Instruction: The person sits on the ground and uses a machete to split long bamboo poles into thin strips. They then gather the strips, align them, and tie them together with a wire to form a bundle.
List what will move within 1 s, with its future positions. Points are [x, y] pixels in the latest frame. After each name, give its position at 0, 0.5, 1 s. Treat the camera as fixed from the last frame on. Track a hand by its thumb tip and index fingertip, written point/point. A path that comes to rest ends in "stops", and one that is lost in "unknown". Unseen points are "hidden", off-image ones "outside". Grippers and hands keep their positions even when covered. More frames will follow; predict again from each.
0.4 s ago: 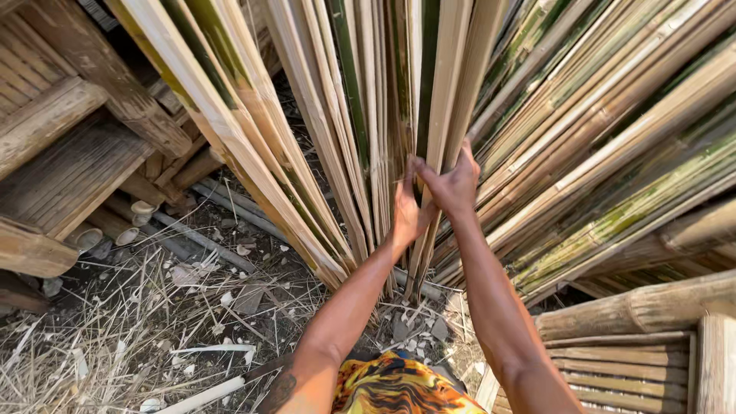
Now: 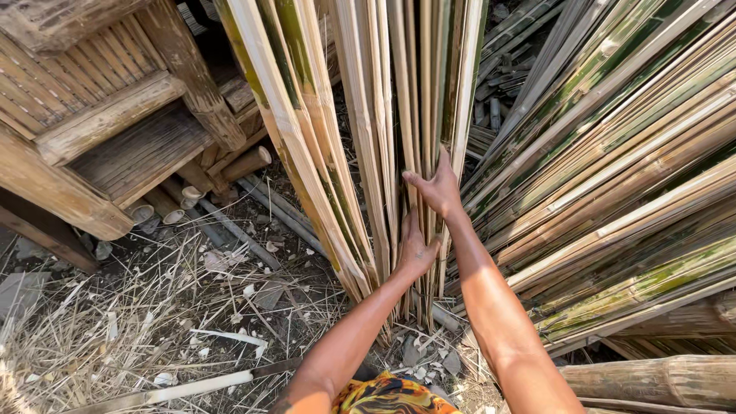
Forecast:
bundle of split bamboo strips: [435, 149] [429, 176] [429, 176]
left hand: [438, 236]/[412, 207] [425, 294]/[425, 279] outside
right hand: [404, 175]/[441, 144] [418, 223]/[435, 208] outside

